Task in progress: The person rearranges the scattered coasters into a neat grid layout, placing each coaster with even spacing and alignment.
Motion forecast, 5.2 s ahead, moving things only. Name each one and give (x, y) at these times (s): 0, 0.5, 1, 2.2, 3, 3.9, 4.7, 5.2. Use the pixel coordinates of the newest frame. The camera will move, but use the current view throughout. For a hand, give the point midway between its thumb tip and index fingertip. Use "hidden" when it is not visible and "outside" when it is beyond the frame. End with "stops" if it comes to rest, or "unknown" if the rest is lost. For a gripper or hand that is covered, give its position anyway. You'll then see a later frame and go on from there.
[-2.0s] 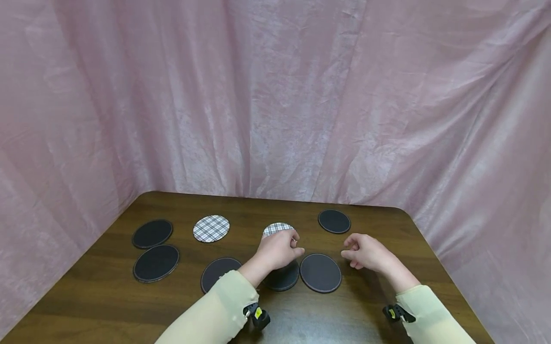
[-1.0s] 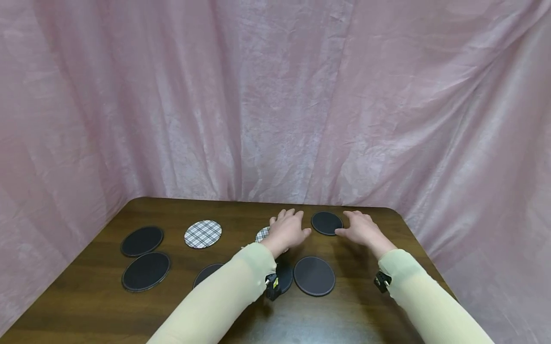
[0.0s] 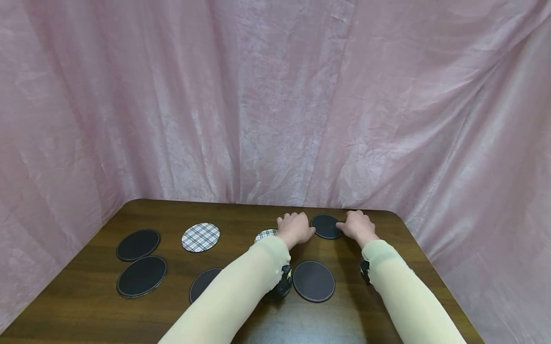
black round coaster: (326, 226) (326, 226) (325, 226) (326, 230) (329, 237) (328, 237) (312, 233) (308, 241)
left hand: (307, 226) (310, 228) (311, 230) (311, 235) (312, 237) (313, 238) (296, 230) (293, 239)
right hand: (338, 220) (337, 223) (336, 225) (340, 233) (338, 237) (338, 236) (324, 233) (321, 239)

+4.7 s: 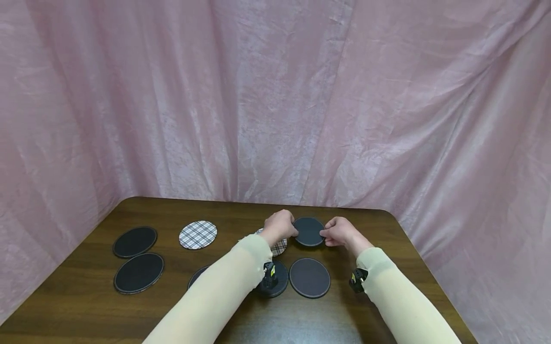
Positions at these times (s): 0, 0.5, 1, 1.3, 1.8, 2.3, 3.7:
black round coaster: (308, 231) (305, 238) (305, 241) (305, 243) (304, 244) (304, 244) hidden
left hand: (292, 228) (289, 237) (290, 240) (290, 239) (288, 237) (285, 232) (242, 226)
right hand: (320, 231) (318, 237) (317, 244) (317, 245) (316, 245) (316, 246) (282, 223)

